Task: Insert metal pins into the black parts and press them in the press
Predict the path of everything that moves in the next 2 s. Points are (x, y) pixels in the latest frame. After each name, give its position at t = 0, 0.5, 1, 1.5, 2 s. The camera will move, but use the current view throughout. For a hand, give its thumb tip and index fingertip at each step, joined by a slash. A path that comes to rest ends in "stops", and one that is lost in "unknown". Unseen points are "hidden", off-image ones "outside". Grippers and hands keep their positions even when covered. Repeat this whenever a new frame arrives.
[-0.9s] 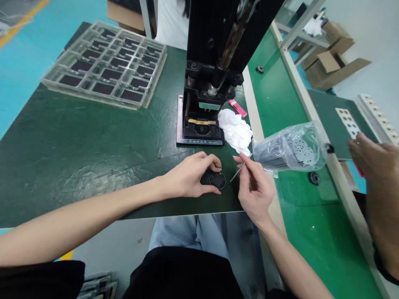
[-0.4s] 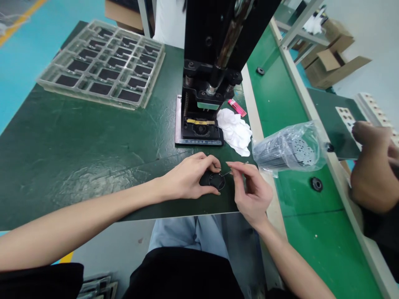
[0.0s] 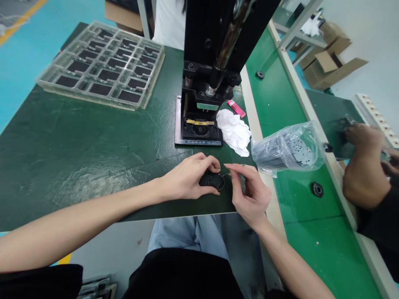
round black plastic part: (213, 180) (212, 181) (211, 181) (212, 181) (198, 132)
thin metal pin: (229, 174) (227, 175) (229, 177) (276, 167) (262, 175)
left hand: (218, 194)/(218, 171) (216, 195)/(216, 172) (216, 193)/(216, 172) (218, 195)/(214, 173) (206, 139)/(192, 121)
right hand: (232, 175)/(231, 166) (230, 176)/(230, 180) (225, 178)/(225, 184) (257, 164)/(254, 171) (244, 176)/(236, 171)

